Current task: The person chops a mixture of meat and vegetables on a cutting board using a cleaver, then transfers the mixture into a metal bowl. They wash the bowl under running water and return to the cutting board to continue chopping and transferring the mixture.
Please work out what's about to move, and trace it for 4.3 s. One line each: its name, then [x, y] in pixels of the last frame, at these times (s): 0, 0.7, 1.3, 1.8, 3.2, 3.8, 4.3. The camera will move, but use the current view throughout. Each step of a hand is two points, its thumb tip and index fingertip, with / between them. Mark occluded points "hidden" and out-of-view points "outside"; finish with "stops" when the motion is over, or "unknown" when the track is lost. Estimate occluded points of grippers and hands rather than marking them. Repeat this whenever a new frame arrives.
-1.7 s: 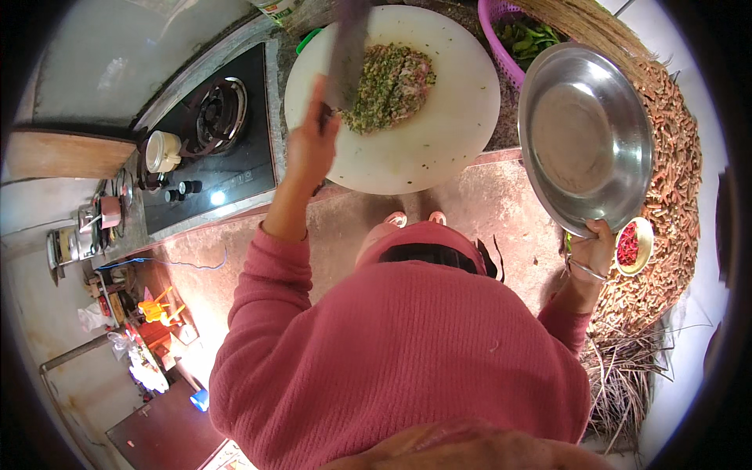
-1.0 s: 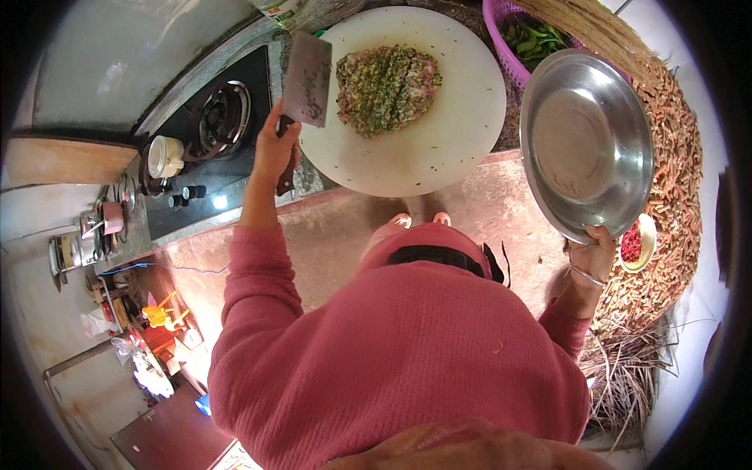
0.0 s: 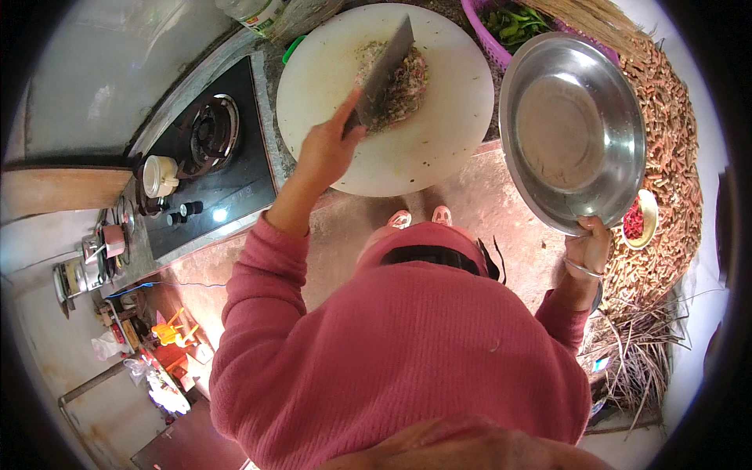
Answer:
steel cleaver with dark handle: [380, 82] [305, 166] [374, 103] [338, 96] [304, 69] [375, 83] [362, 88]
stainless steel bowl: [571, 134] [554, 85] [593, 115] [547, 130] [519, 164] [509, 231] [498, 217]
minced meat and vegetable mixture: [395, 86] [382, 86] [384, 69] [355, 57] [516, 180] [482, 241] [471, 227]
left hand: [364, 131]/[357, 91] [315, 201]/[303, 188] [395, 122]/[387, 123] [345, 120]/[338, 117] [279, 92]/[289, 84] [355, 86]/[363, 85] [333, 94]/[343, 96]
right hand: [586, 217]/[586, 193] [590, 164]/[588, 138] [610, 197]/[612, 172] [572, 211]/[574, 185] [543, 231]/[545, 232] [486, 303]/[491, 291] [481, 289]/[483, 281]

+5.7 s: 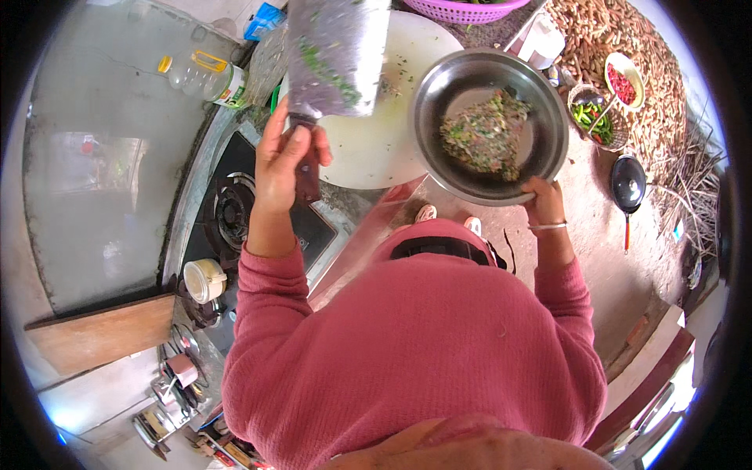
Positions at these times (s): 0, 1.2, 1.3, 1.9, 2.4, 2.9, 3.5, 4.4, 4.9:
steel cleaver with dark handle: [329, 80] [422, 131] [439, 139] [608, 170] [573, 203] [579, 176] [563, 189] [275, 135] [383, 117]
stainless steel bowl: [489, 127] [514, 164] [514, 165] [575, 180] [591, 197] [578, 185] [563, 173] [559, 175] [540, 165]
minced meat and vegetable mixture: [485, 135] [507, 166] [508, 166] [575, 186] [596, 197] [575, 198] [571, 199] [552, 181] [531, 171]
left hand: [304, 135]/[298, 100] [380, 151]/[375, 133] [406, 163]/[404, 145] [542, 176]/[577, 168] [522, 193]/[556, 211] [532, 177]/[567, 184] [528, 192]/[527, 176] [280, 158]/[263, 154] [370, 155]/[355, 148]
right hand: [528, 181]/[527, 178] [539, 207]/[539, 209] [538, 207]/[537, 208] [573, 236]/[574, 230] [591, 251]/[592, 240] [589, 242]/[589, 229] [580, 231]/[579, 215] [577, 226]/[578, 225] [558, 216]/[556, 212]

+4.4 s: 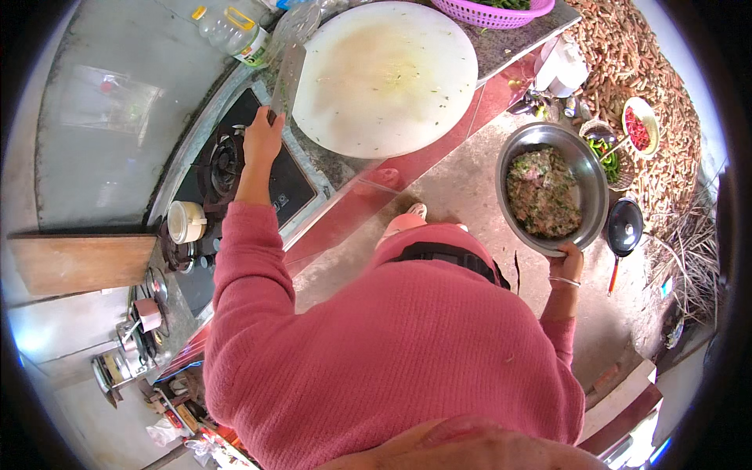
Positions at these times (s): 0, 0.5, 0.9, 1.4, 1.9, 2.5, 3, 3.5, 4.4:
steel cleaver with dark handle: [283, 94] [385, 95] [288, 97] [387, 99] [343, 53] [507, 123] [532, 162] [558, 146] [300, 76]
stainless steel bowl: [551, 188] [533, 175] [536, 178] [531, 188] [526, 192] [540, 184] [548, 190] [549, 187] [544, 182]
minced meat and vegetable mixture: [543, 193] [524, 179] [527, 183] [523, 191] [518, 193] [536, 190] [543, 211] [546, 190] [534, 183]
left hand: [282, 115]/[268, 109] [365, 126]/[353, 118] [280, 115]/[280, 123] [370, 117]/[359, 124] [329, 67]/[329, 76] [463, 124]/[459, 128] [498, 159]/[493, 149] [507, 141]/[528, 125] [294, 91]/[291, 96]
right hand: [561, 243]/[562, 243] [543, 229]/[542, 224] [545, 233]/[546, 234] [537, 242]/[538, 239] [533, 245]/[535, 240] [541, 237]/[546, 230] [547, 253]/[550, 241] [550, 243]/[552, 232] [547, 242]/[549, 234]

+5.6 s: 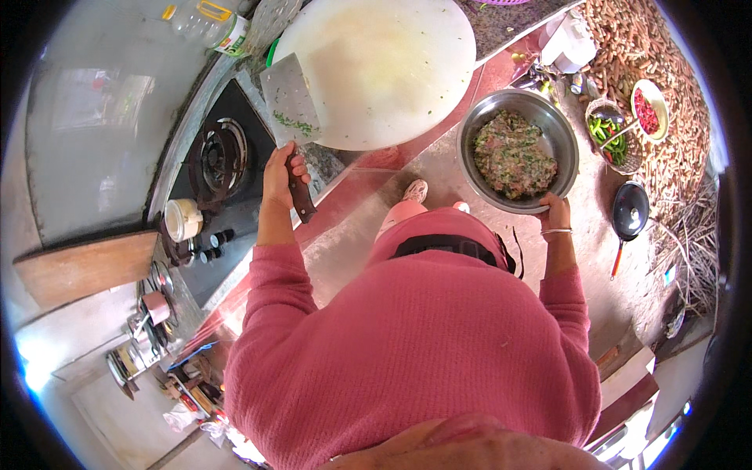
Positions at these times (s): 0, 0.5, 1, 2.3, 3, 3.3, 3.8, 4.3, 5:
steel cleaver with dark handle: [291, 117] [330, 69] [413, 85] [599, 467] [632, 449] [631, 453] [627, 456] [618, 461] [592, 463]
stainless steel bowl: [517, 150] [533, 152] [544, 214] [511, 462] [570, 451] [571, 449] [566, 450] [572, 444] [575, 448]
minced meat and vegetable mixture: [512, 154] [521, 157] [535, 218] [517, 461] [571, 451] [574, 450] [568, 452] [573, 447] outside
left hand: [290, 143]/[293, 149] [321, 117]/[324, 107] [376, 145]/[373, 127] [599, 459]/[601, 458] [631, 445]/[633, 444] [632, 448]/[634, 447] [628, 451]/[630, 450] [620, 458]/[622, 456] [595, 461]/[595, 459]
right hand: [542, 198]/[544, 194] [556, 216]/[549, 200] [539, 262]/[536, 254] [491, 452]/[496, 444] [557, 446]/[560, 441] [565, 442]/[566, 437] [558, 441]/[559, 438] [562, 439]/[561, 437] [570, 468]/[572, 466]

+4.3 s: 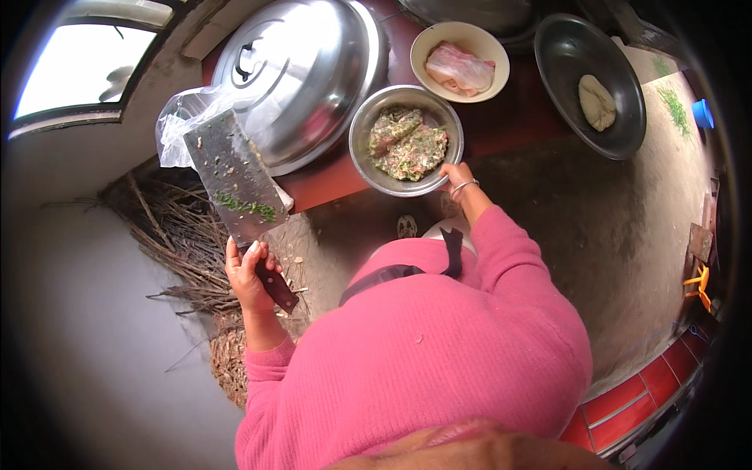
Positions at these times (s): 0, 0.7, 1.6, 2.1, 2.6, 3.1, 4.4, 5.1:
steel cleaver with dark handle: [239, 194] [344, 165] [425, 148] [452, 154] [470, 138] [460, 104] [431, 126] [432, 137]
minced meat and vegetable mixture: [407, 145] [386, 145] stops
left hand: [254, 243]/[247, 234] [342, 195]/[343, 189] [475, 222]/[463, 165] [399, 150]/[386, 129] [408, 152]/[388, 135] [432, 167]/[433, 140] [428, 182]/[423, 144] [454, 179]/[425, 127]
right hand: [438, 168]/[439, 165] [431, 190]/[419, 177] [482, 227]/[464, 209] [514, 228]/[496, 208] [523, 218]/[507, 193] [494, 176]/[490, 129] [468, 194]/[475, 165] [483, 210]/[487, 176]

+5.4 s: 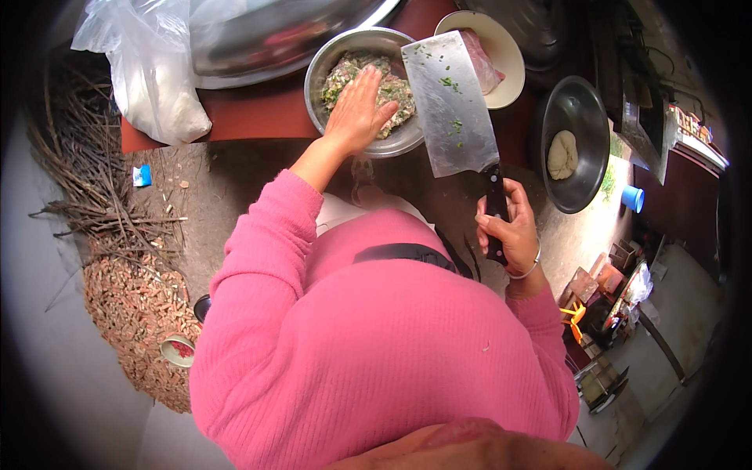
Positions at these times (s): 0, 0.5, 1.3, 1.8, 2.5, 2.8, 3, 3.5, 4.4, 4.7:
steel cleaver with dark handle: [458, 122] [469, 124] [456, 150] [480, 142] [459, 153] [455, 174] [427, 194] [450, 306] [337, 425] [312, 435]
left hand: [394, 103]/[374, 71] [416, 131]/[413, 84] [399, 100]/[379, 66] [388, 120]/[377, 83] [411, 121]/[417, 86] [392, 98]/[404, 68] [396, 114]/[406, 84] [358, 94]/[366, 79] [459, 343]/[461, 344] [432, 395]/[432, 394]
right hand: [481, 216]/[492, 188] [481, 211]/[494, 183] [488, 237]/[495, 204] [499, 228]/[508, 200] [464, 232]/[470, 204] [448, 244]/[458, 223] [415, 270]/[430, 247] [403, 344]/[420, 335] [324, 417]/[326, 419] [310, 426]/[305, 429]

